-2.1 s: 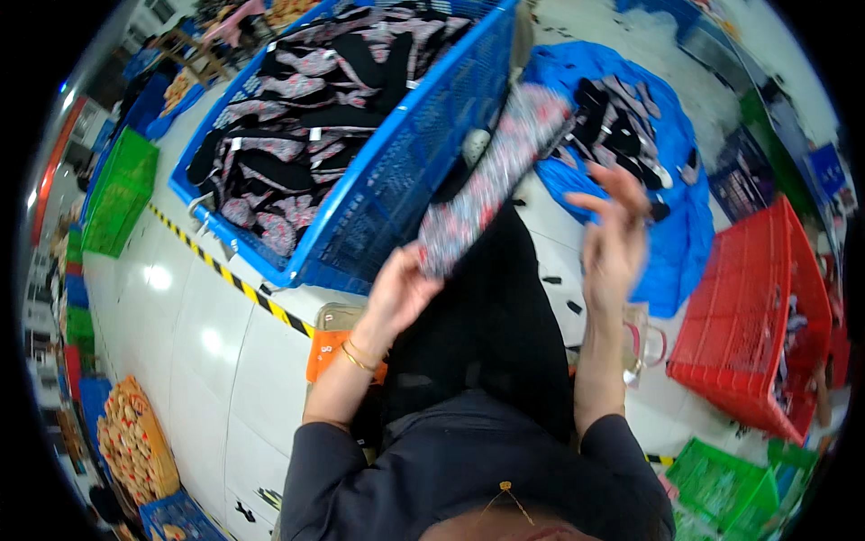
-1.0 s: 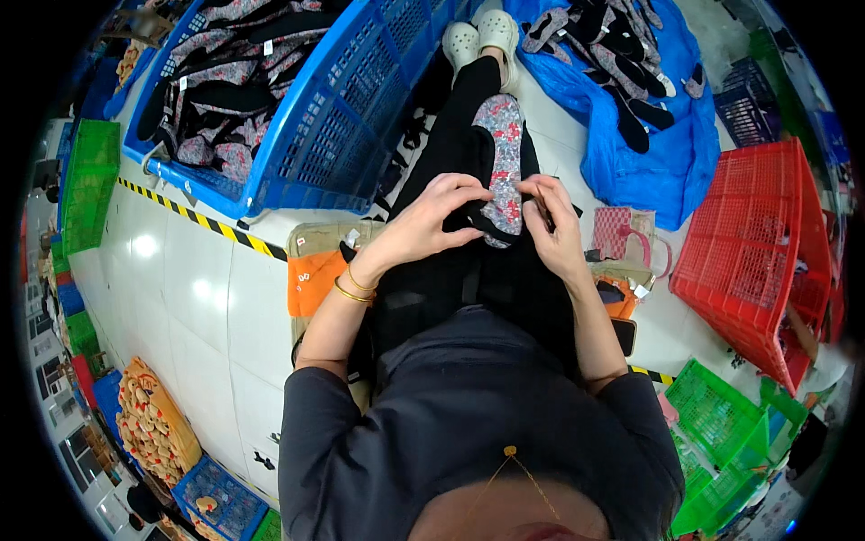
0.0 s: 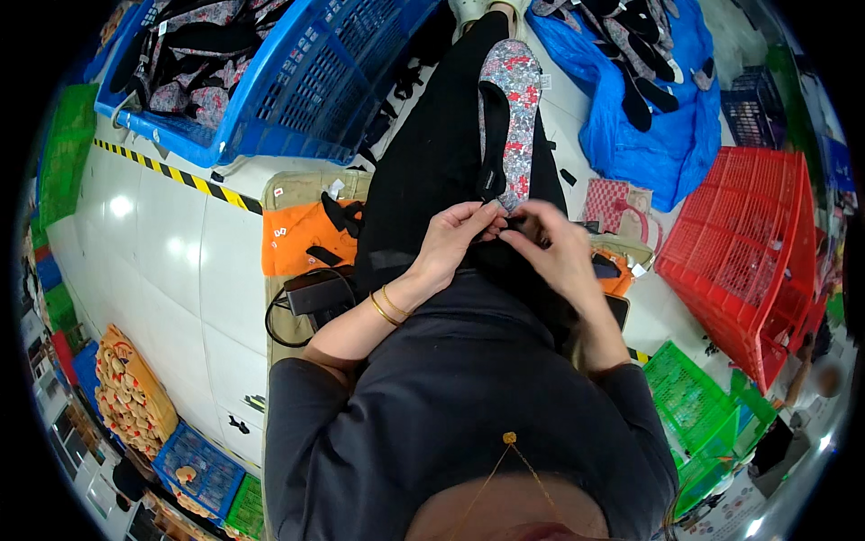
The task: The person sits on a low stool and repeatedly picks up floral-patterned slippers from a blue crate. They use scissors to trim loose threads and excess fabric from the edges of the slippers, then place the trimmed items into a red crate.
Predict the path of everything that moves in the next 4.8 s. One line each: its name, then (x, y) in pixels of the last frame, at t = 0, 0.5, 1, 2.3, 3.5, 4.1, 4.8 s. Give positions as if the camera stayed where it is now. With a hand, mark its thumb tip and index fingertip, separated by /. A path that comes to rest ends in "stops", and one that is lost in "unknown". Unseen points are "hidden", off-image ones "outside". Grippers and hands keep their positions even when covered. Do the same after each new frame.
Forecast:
small dark thread snips: (522, 225) (501, 205) (486, 201) (595, 163) (530, 135) (596, 137) (594, 153)
floral slipper with black sole: (510, 128) (506, 126) (506, 126) (487, 117) (479, 162) (539, 113) hidden
left hand: (489, 205)/(504, 215) (484, 217)/(499, 235) (485, 219)/(496, 237) (506, 133)/(479, 101) (449, 175)/(480, 140) (411, 140)/(403, 68) outside
right hand: (509, 233)/(520, 206) (513, 220)/(502, 198) (504, 219)/(496, 201) (570, 156)/(563, 154) (530, 143)/(535, 129) (600, 93)/(590, 93) (573, 138)/(570, 132)

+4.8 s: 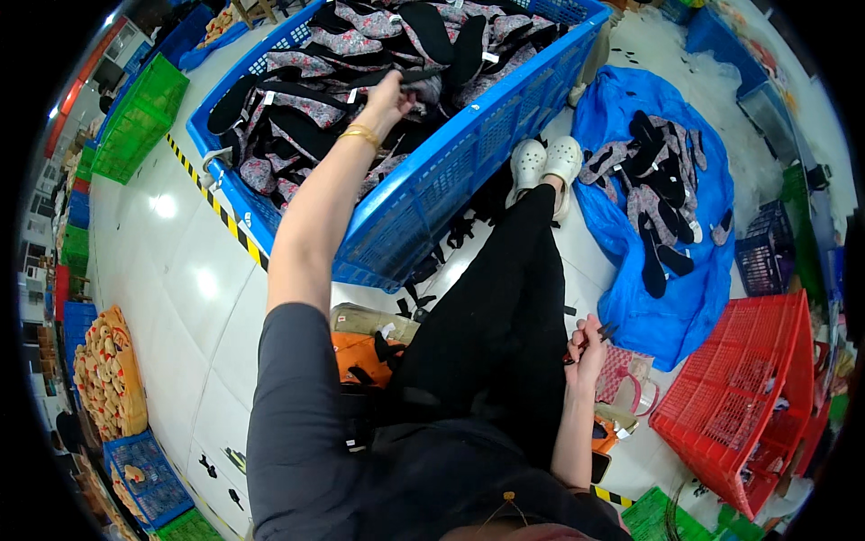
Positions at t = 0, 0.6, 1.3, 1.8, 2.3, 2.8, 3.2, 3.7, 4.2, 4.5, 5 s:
small dark thread snips: (601, 333) (591, 313) (560, 361) (504, 383) (496, 374) (493, 376) (563, 370) (596, 346) (590, 329) (626, 332) (558, 345)
floral slipper with black sole: (419, 84) (614, 266) (528, 331) (526, 326) (526, 326) (525, 326) (528, 338) (517, 334) (516, 365) (510, 362) (502, 355)
left hand: (392, 79)/(393, 86) (541, 313)/(553, 285) (486, 372)/(478, 363) (478, 386)/(485, 382) (482, 390)/(484, 382) (484, 390)/(484, 386) (486, 367)/(481, 336) (511, 318)/(515, 305) (522, 356)/(530, 329) (519, 352)/(522, 328) (503, 330)/(515, 330)
right hand: (586, 319)/(585, 312) (568, 309)/(589, 277) (545, 353)/(549, 346) (512, 392)/(515, 368) (499, 383)/(507, 372) (497, 385)/(505, 375) (543, 368)/(561, 358) (577, 336)/(573, 327) (568, 322)/(569, 313) (609, 316)/(595, 336) (554, 353)/(555, 340)

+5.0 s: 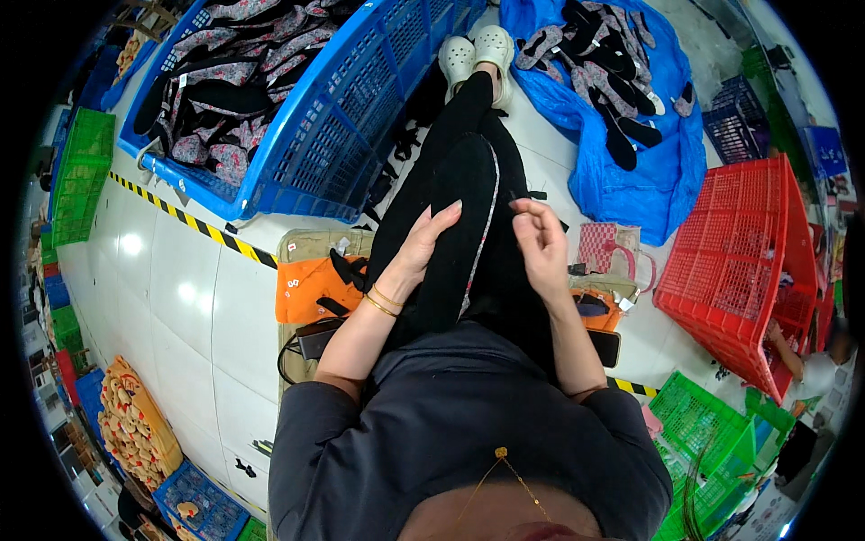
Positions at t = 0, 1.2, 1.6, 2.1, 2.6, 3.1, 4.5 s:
small dark thread snips: (522, 210) (510, 259) (597, 161) (561, 211) (596, 122) (518, 235) (466, 260)
floral slipper with black sole: (459, 230) (473, 226) (610, 36) (610, 36) hidden hidden hidden
floral slipper with black sole: (227, 97) (227, 97) (227, 97) (231, 39) (505, 107) (489, 186) (488, 188)
left hand: (455, 205)/(471, 206) (456, 218)/(446, 190) (239, 64)/(230, 69) (232, 45)/(233, 47) (439, 167)/(438, 141) (480, 246)/(493, 208) (460, 284)/(460, 276)
right hand: (519, 218)/(517, 206) (481, 261)/(483, 242) (602, 135)/(588, 127) (560, 188)/(554, 181) (548, 138)/(561, 90) (510, 243)/(507, 219) (476, 269)/(473, 252)

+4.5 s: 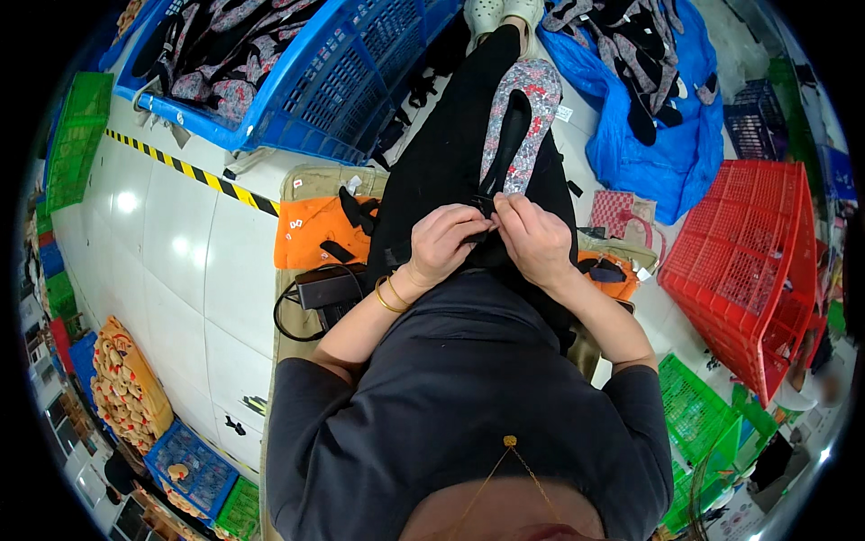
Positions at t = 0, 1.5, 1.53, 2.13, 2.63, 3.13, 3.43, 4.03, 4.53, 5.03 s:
small dark thread snips: (492, 207) (515, 191) (515, 191) (512, 185) (500, 183) (579, 128) (595, 165) (554, 195) (534, 193) (594, 183)
floral slipper with black sole: (519, 135) (521, 135) (521, 135) (520, 129) (519, 126) (520, 135) (498, 116) (517, 151) (518, 161) (511, 177)
left hand: (481, 233)/(484, 224) (487, 186)/(485, 179) (488, 186)/(486, 179) (492, 194)/(482, 189) (494, 191)/(482, 186) (501, 184)/(486, 164) (476, 160)/(481, 144) (502, 165)/(505, 139) (494, 158)/(508, 150) (486, 146)/(512, 176)
right hand: (501, 218)/(500, 199) (527, 205)/(534, 186) (527, 204)/(534, 185) (516, 198)/(530, 183) (512, 196)/(524, 183) (559, 152)/(569, 119) (568, 161)/(561, 151) (521, 186)/(530, 182) (530, 192)/(541, 178) (589, 194)/(594, 178)

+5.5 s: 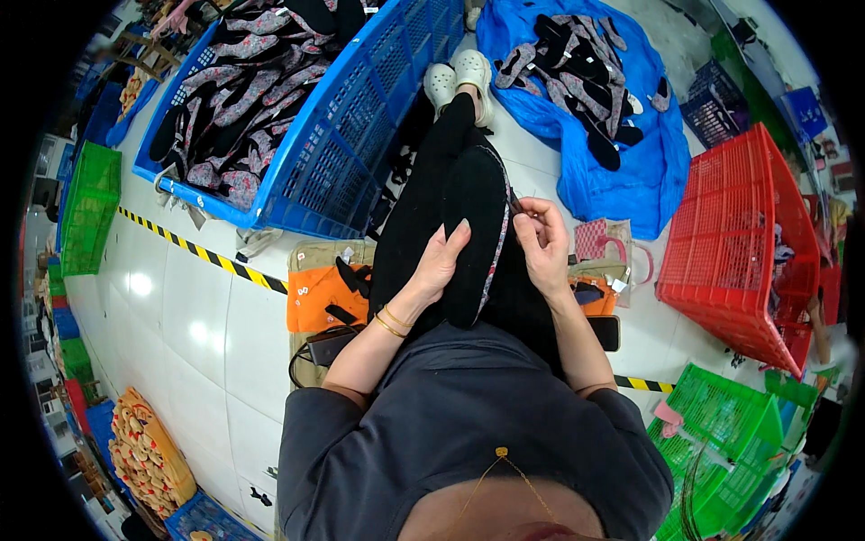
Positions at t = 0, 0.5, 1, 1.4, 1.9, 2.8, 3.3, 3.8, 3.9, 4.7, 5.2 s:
small dark thread snips: (519, 207) (516, 202) (512, 205) (501, 210) (532, 186) (560, 187) (533, 162) (504, 196) (503, 195) (492, 233) (479, 237)
floral slipper with black sole: hidden hidden hidden hidden hidden (259, 83) (429, 66) (464, 167) stops
left hand: (464, 220)/(480, 218) (464, 223)/(468, 210) (464, 226)/(472, 216) (453, 222)/(467, 216) (450, 217)/(465, 214) (270, 83)/(257, 80) (409, 119)/(424, 90) (456, 227)/(458, 192) (452, 230)/(446, 201) (462, 248)/(471, 247) (462, 251)/(469, 251)
right hand: (517, 219)/(519, 205) (520, 211)/(515, 199) (510, 214)/(510, 200) (502, 222)/(501, 210) (527, 193)/(522, 194) (550, 179)/(546, 180) (516, 164)/(508, 166) (488, 195)/(478, 182) (486, 196)/(476, 183) (493, 229)/(490, 251) (467, 227)/(480, 250)

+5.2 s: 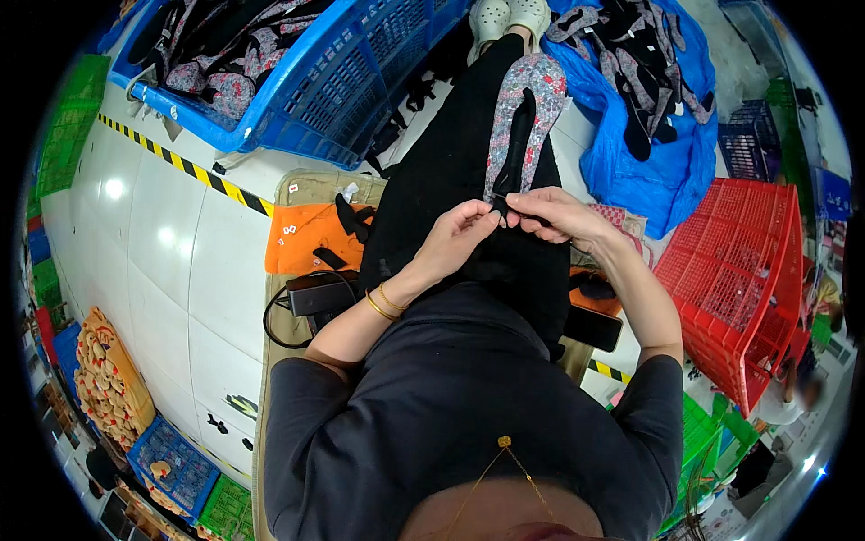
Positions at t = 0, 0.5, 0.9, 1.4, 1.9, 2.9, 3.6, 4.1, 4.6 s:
small dark thread snips: (520, 211) (517, 213) (514, 214) (554, 242) (564, 187) (616, 179) (634, 191) (555, 195) (554, 190)
floral slipper with black sole: (523, 131) (524, 130) (525, 131) (523, 138) (526, 129) (500, 146) (490, 182) (479, 207) (484, 224)
left hand: (494, 219)/(501, 219) (494, 219)/(500, 220) (490, 221)/(498, 221) (434, 219)/(433, 194) (505, 186)/(510, 156) (525, 188)/(476, 102) (509, 210)/(514, 162) (472, 222)/(514, 226) (472, 228)/(522, 223)
right hand: (511, 196)/(517, 225) (505, 200)/(513, 225) (503, 199)/(508, 225) (536, 245)/(540, 247) (540, 190)/(536, 188) (578, 169)/(583, 147) (614, 179)/(604, 176) (549, 201)/(541, 179) (560, 180)/(545, 178)

